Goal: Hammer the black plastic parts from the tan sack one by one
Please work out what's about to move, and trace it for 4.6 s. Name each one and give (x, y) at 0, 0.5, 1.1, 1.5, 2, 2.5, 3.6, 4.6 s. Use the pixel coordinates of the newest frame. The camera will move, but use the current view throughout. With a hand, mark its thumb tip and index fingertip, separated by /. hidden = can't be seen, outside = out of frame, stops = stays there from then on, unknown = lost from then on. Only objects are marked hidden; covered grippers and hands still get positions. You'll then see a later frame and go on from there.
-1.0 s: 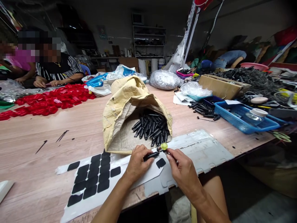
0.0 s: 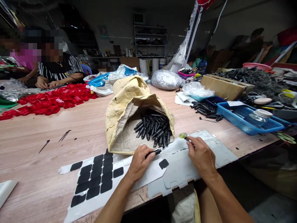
small hammer with yellow head and black handle: (186, 138) (189, 138) (188, 139) (188, 139) (188, 138) (188, 139) (171, 148) (183, 140)
black plastic part: hidden hidden hidden hidden hidden (131, 111) (150, 157) (150, 156)
left hand: (155, 153)/(156, 155) (152, 150)/(152, 159) (162, 180)/(162, 166) (137, 110)/(136, 106) (139, 124)/(139, 125) (133, 108)/(131, 111) (152, 160)/(153, 157) (151, 159)/(152, 156)
right hand: (189, 143)/(186, 137) (190, 142)/(190, 138) (190, 142)/(189, 138) (190, 142)/(189, 138) (190, 142)/(189, 138) (190, 142)/(190, 138) (174, 152)/(169, 147) (186, 144)/(184, 139)

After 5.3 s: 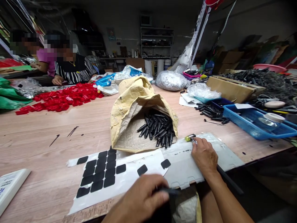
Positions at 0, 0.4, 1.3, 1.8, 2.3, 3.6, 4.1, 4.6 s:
small hammer with yellow head and black handle: (193, 140) (193, 140) (192, 139) (192, 140) (178, 146) (192, 137) stops
black plastic part: hidden hidden hidden (152, 157) (153, 158) (153, 156) (178, 209) hidden
right hand: (195, 143)/(194, 140) (194, 144)/(194, 139) (194, 143)/(194, 139) (194, 143)/(194, 139) (182, 150)/(177, 145) (195, 140)/(194, 136) stops

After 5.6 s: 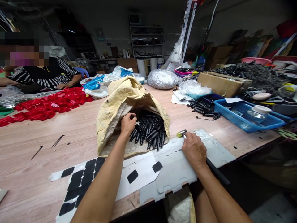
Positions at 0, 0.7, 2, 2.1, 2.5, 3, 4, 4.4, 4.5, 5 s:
small hammer with yellow head and black handle: (184, 136) (184, 136) (179, 139) (184, 136) (185, 137) (185, 136) (185, 137) (160, 155) (156, 157) (157, 156)
left hand: (136, 118)/(135, 116) (149, 162)/(149, 158) (147, 160)/(149, 159) (146, 157)/(149, 159) (147, 160)/(150, 165) (148, 190)/(149, 180) (149, 162)/(149, 158) (149, 163)/(148, 161) stops
right hand: (187, 139)/(186, 136) (187, 140)/(186, 136) (181, 144)/(178, 138) (187, 140)/(185, 136) (187, 140)/(187, 136) (187, 140)/(187, 136) (187, 140)/(185, 135) (164, 160)/(158, 153) stops

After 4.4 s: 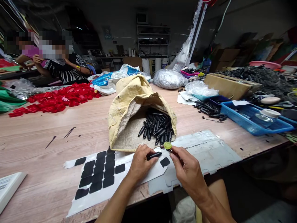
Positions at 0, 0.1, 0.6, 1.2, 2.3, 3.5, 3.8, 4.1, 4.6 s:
small hammer with yellow head and black handle: (169, 150) (165, 152) (166, 151) (192, 133) (192, 133) (192, 134) (190, 133) (170, 146) (158, 152)
black plastic part: hidden hidden hidden hidden hidden (148, 141) (153, 153) stops
left hand: (156, 158)/(156, 156) (156, 158)/(156, 156) (156, 158)/(156, 157) (156, 154)/(157, 156) (168, 216)/(173, 187) (149, 143)/(149, 142) (156, 156)/(156, 153) stops
right hand: (173, 155)/(168, 148) (170, 156)/(165, 150) (171, 155)/(166, 148) (194, 137)/(193, 133) (194, 137)/(193, 133) (194, 136)/(193, 133) (192, 138)/(189, 132) (173, 151)/(167, 145) (164, 156)/(158, 150)

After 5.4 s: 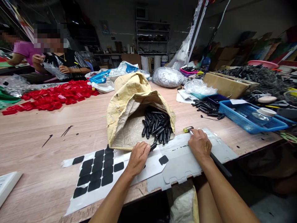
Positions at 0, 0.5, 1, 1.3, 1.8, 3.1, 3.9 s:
small hammer with yellow head and black handle: (191, 131) (191, 132) (191, 132) (190, 132) (190, 132) (161, 150) (191, 129)
black plastic part: (152, 147) (173, 222) hidden hidden hidden hidden hidden
left hand: (150, 145)/(148, 154) (170, 216)/(171, 218) unknown
right hand: (193, 135)/(191, 131) (193, 135)/(192, 131) (193, 135)/(192, 132) (193, 135)/(191, 132) (193, 135)/(191, 132) (166, 155)/(159, 149) (193, 132)/(192, 129)

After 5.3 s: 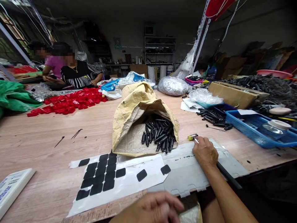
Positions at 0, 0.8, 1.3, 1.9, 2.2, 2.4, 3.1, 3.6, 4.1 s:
left hand: (165, 188)/(179, 192) (138, 125)/(148, 125) (137, 126)/(146, 127) (163, 118)/(175, 122) (171, 122)/(183, 128) (158, 119)/(165, 121) (147, 119)/(153, 121) (149, 119)/(148, 118) unknown

